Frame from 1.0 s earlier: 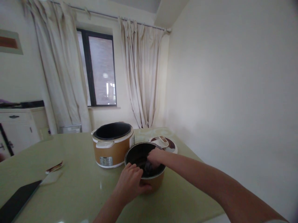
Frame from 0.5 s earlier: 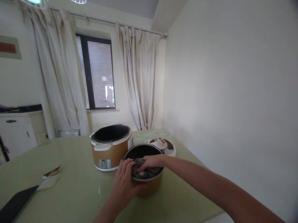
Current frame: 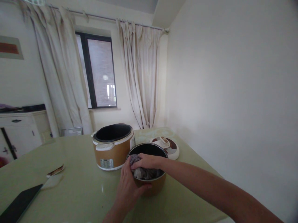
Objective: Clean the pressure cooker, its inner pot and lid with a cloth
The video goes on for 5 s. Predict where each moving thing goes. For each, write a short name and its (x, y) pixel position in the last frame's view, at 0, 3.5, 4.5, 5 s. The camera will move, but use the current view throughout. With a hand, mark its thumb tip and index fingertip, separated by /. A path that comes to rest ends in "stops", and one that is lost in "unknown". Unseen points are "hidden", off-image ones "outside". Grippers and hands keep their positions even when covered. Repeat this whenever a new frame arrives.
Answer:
gray cleaning cloth: (144, 170) (151, 172) (186, 162) (176, 166)
left hand: (145, 181)/(129, 157) (149, 191)/(137, 182) (153, 188)/(153, 180) (162, 194)/(154, 197)
right hand: (132, 169)/(132, 167) (153, 169)/(152, 169) (189, 152)/(187, 150) unknown

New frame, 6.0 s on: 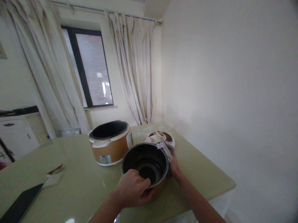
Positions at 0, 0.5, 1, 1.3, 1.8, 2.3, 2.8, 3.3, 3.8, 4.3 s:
black-lined inner pot: (145, 167) (141, 166) (146, 163) (146, 163) (143, 160) (142, 161) (143, 158) (140, 159) (143, 158) (140, 159)
gray cleaning cloth: (167, 153) (163, 153) (168, 157) (168, 156) (167, 173) (168, 169) (168, 166) (164, 158) (166, 159) (164, 165)
left hand: (150, 190)/(145, 189) (157, 179)/(155, 181) (153, 183)/(146, 183) (153, 188)/(154, 180) (155, 173)/(150, 177) (153, 179)/(155, 168) (152, 174)/(146, 176) (157, 177)/(154, 163) (151, 174)/(146, 173) (140, 179)/(134, 172)
right hand: (165, 148)/(163, 145) (167, 158)/(165, 150) (166, 153)/(165, 148) (164, 153)/(164, 147) (164, 172)/(166, 156) unknown

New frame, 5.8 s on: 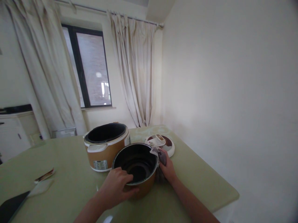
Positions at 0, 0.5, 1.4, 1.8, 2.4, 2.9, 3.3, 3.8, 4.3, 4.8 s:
black-lined inner pot: (136, 168) (140, 168) (138, 165) (137, 166) (140, 165) (145, 167) (143, 164) (143, 166) (145, 165) (142, 168)
gray cleaning cloth: (161, 160) (165, 166) (165, 172) (150, 163) (151, 164) (154, 172) (147, 170) (145, 177) (144, 175) (148, 177)
left hand: (136, 191)/(129, 189) (147, 184)/(143, 187) (146, 181)/(138, 185) (146, 183)/(138, 186) (139, 180)/(132, 182) (145, 182)/(137, 179) (138, 184)/(140, 178) (137, 184)/(134, 183) (132, 182)/(137, 176) (126, 184)/(133, 179)
right hand: (157, 160)/(159, 150) (162, 159)/(162, 153) (165, 165)/(167, 158) (156, 165)/(154, 152) (149, 156)/(153, 158) (153, 177)/(156, 168) (141, 168)/(146, 165) (144, 194)/(142, 173) (142, 190)/(142, 170) (155, 192)/(146, 172)

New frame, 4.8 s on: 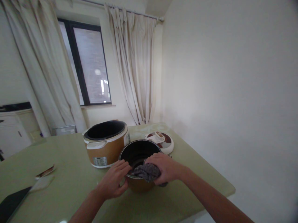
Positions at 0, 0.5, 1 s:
left hand: (126, 179)/(132, 174) (135, 184)/(138, 180) (138, 189)/(132, 175)
right hand: (153, 186)/(145, 167) (140, 191)/(141, 168) (152, 187)/(146, 168)

